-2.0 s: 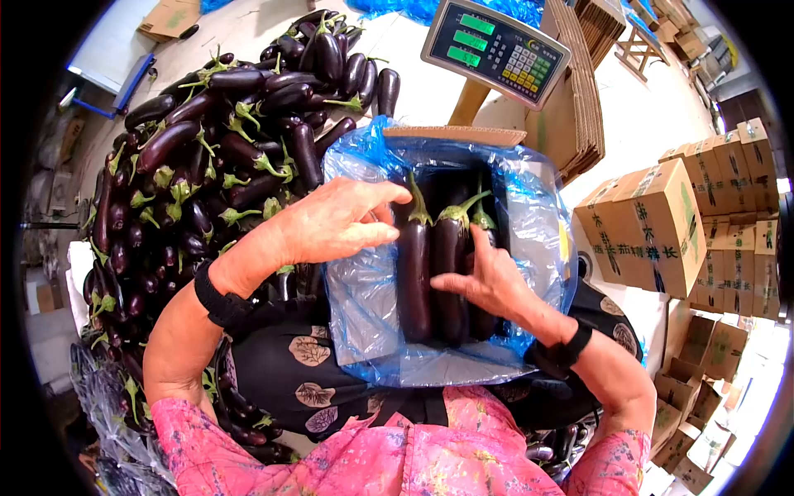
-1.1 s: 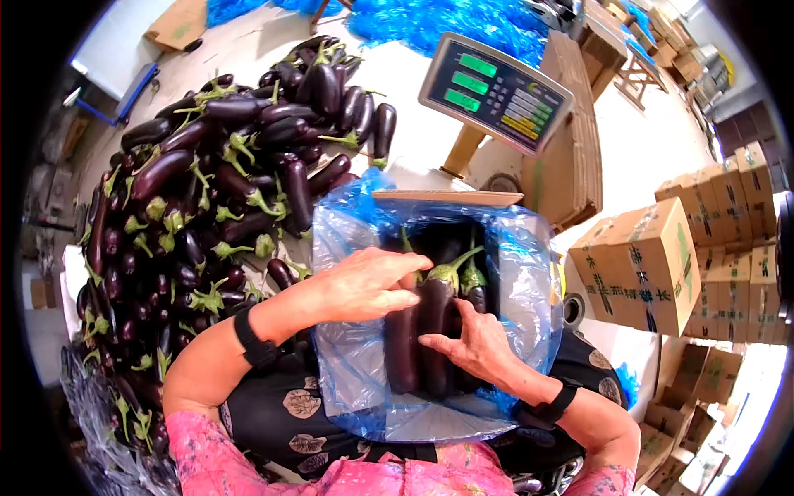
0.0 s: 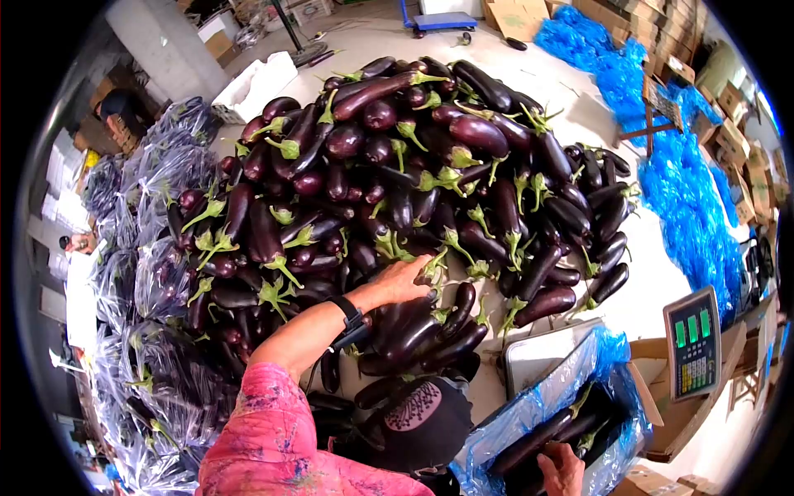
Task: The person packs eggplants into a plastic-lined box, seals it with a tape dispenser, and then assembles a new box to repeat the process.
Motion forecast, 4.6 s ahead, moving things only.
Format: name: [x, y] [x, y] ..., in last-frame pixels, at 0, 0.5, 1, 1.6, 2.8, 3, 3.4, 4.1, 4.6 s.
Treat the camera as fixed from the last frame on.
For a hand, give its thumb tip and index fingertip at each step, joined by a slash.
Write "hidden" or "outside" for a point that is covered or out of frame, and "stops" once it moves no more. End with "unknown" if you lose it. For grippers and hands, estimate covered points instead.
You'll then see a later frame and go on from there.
purple eggplant with green stem: [311, 146] [313, 146] [315, 145] [336, 230] [226, 209] hidden hidden hidden hidden
purple eggplant with green stem: [300, 129] [300, 129] [300, 129] [300, 129] [294, 158] [290, 182] [511, 415] [548, 457] [546, 459]
left hand: [428, 290]/[430, 257] [343, 119]/[336, 101] [313, 162]/[305, 140] [324, 198]/[354, 205] [251, 156]/[251, 165] [220, 183]/[236, 184] [534, 338]/[515, 352] [592, 430]/[591, 417] [576, 445]/[595, 430]
right hand: [546, 454]/[549, 447] [549, 451]/[555, 446] [552, 460]/[556, 450] [543, 468]/[549, 456] [541, 477]/[548, 465] [544, 469]/[551, 457] [550, 492]/[601, 452] [537, 461]/[558, 468] [529, 468]/[562, 461]

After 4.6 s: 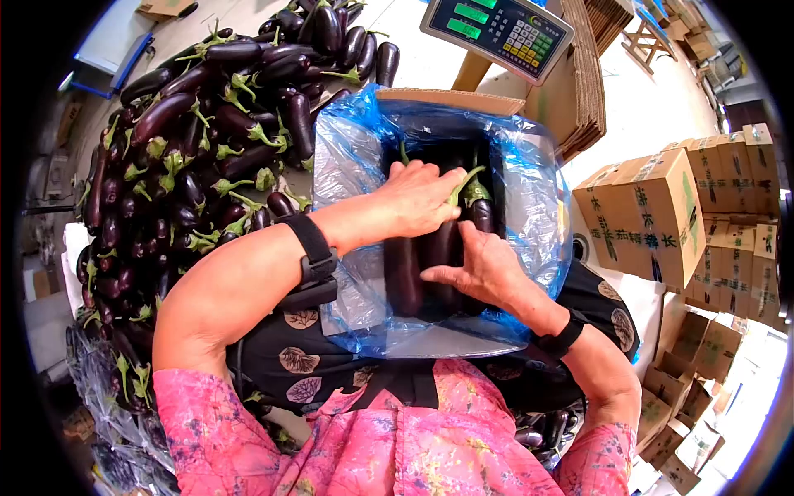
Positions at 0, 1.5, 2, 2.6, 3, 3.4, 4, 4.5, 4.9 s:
blue plastic liner bag: [442, 229] [442, 236] [439, 240] [426, 226] [466, 251] [473, 255] [494, 242] [469, 235] [469, 232]
left hand: [451, 208]/[459, 177] [376, 225]/[385, 218] [356, 173]/[363, 160] [326, 99]/[319, 106] [372, 324]/[408, 267] [371, 357]/[374, 350] [465, 275]/[480, 214] [480, 242]/[507, 225] [461, 229]/[491, 221]
right hand: [432, 272]/[465, 234] [507, 262]/[501, 257] [519, 261]/[524, 249] [523, 296]/[532, 293] [539, 305]/[542, 276] [528, 331]/[528, 334] [578, 295]/[559, 289] [499, 254]/[490, 245] [523, 247]/[517, 219]

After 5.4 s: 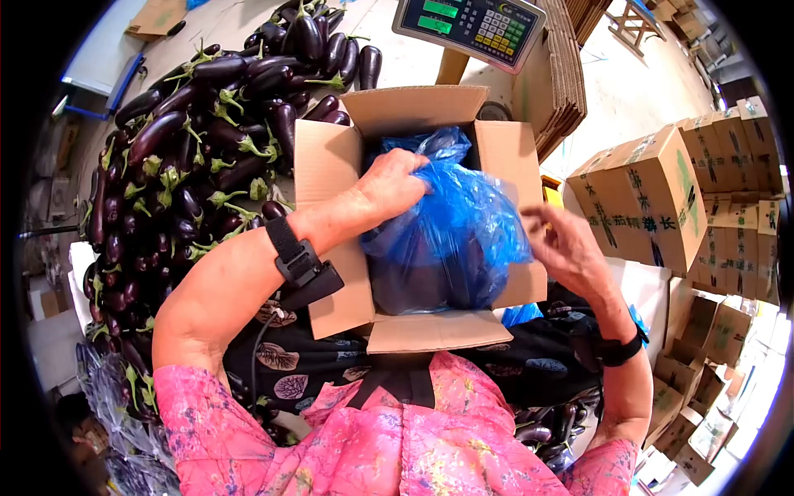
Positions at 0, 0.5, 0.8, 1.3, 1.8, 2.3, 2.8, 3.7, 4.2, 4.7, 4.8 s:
cardboard box: [424, 223] [424, 223] [424, 223] [424, 223] [426, 220] [422, 227] [422, 228] [412, 224] [398, 223] [399, 180] [399, 176]
blue plastic liner bag: [444, 226] [428, 220] [425, 220] [423, 224] [427, 232] [422, 242] [433, 225] stops
left hand: [426, 188]/[433, 185] [438, 203]/[435, 201] [436, 191]/[449, 169] [449, 170]/[463, 168] [451, 120]/[477, 100] [404, 190]/[421, 166] [431, 232]/[438, 181] [413, 261]/[430, 179] [324, 147]/[310, 109] [390, 88]/[362, 44] [393, 85]/[365, 49]
right hand: [519, 247]/[518, 222] [452, 200]/[447, 197] [457, 191]/[453, 180] [464, 194]/[470, 162] [431, 178]/[434, 176] [430, 231]/[446, 187] [450, 292]/[462, 271] [436, 329]/[486, 225] [410, 305]/[442, 228] [381, 280]/[399, 194] [387, 258]/[405, 183]

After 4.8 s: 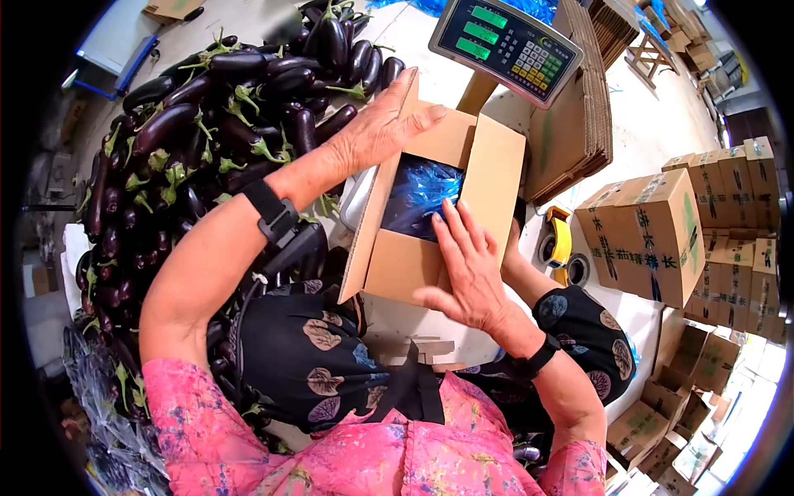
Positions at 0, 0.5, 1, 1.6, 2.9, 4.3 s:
cardboard box: [432, 208] [449, 201] [448, 209] [452, 221] [453, 206] [460, 215]
blue plastic liner bag: [422, 197] [422, 197] [443, 219] [446, 232] [469, 189] [469, 189]
left hand: [443, 117]/[409, 69] [467, 146]/[448, 94] [390, 145]/[422, 165] [388, 152]/[419, 165] [465, 160]/[466, 114] [446, 231]/[451, 215]
right hand: [415, 292]/[439, 218] [466, 226]/[504, 181] [501, 209]/[476, 213] [507, 223]/[483, 225] [468, 190]/[494, 156] [486, 214]/[513, 168]

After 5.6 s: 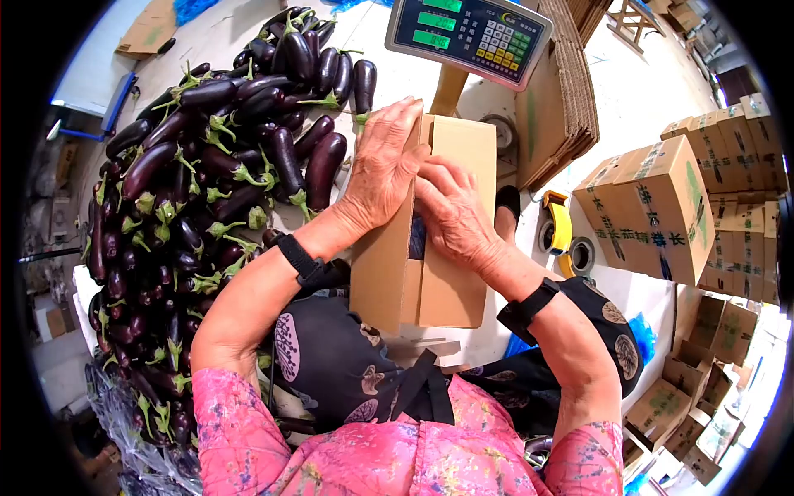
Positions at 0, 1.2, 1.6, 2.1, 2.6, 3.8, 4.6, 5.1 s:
yellow tape dispenser: [556, 226] [556, 226] [558, 219] [596, 239] [612, 232] [490, 192] [424, 214] [416, 219]
left hand: [425, 147]/[418, 102] [451, 148]/[456, 115] [447, 142]/[453, 114] [450, 146]/[451, 116] [444, 158]/[441, 118] [412, 169]/[426, 182] [359, 197]/[359, 200] [275, 207]/[276, 213]
right hand: [424, 201]/[413, 169] [585, 232]/[593, 223] [545, 225]/[563, 228] [607, 245]/[602, 221] [616, 238]/[611, 216] [471, 245]/[496, 174] [450, 250]/[447, 183] [456, 246]/[450, 188]

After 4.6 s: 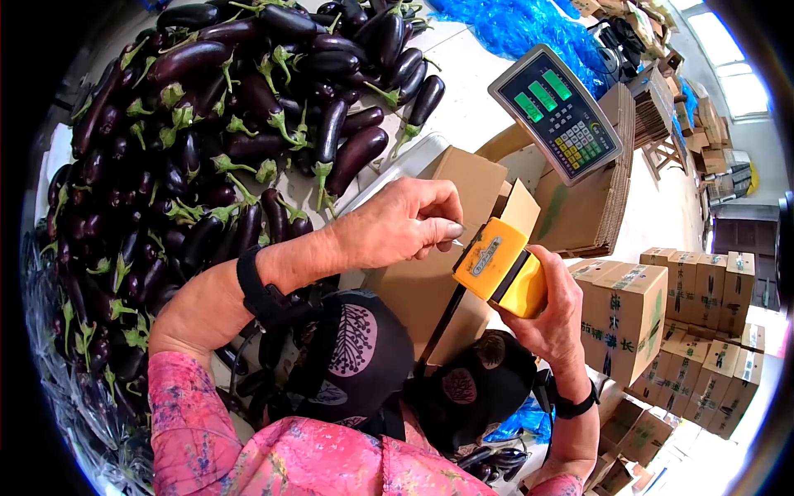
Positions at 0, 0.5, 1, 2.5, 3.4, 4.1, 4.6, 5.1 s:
yellow tape dispenser: [502, 269] [486, 268] [473, 254] [476, 253] [473, 252] [502, 267] [532, 304] [514, 300]
left hand: [457, 229]/[452, 230] [332, 182]/[328, 188] [357, 196]/[350, 196] [499, 185]/[500, 148] [499, 199]/[494, 173] [496, 187]/[492, 173] [495, 187]/[491, 174] [406, 222]/[417, 234]
right hand: [496, 302]/[525, 251] [498, 299]/[518, 253] [491, 290]/[506, 241] [497, 289]/[508, 241] [491, 282]/[506, 240] [520, 293]/[535, 261] [533, 323]/[547, 298] [510, 312]/[522, 287]

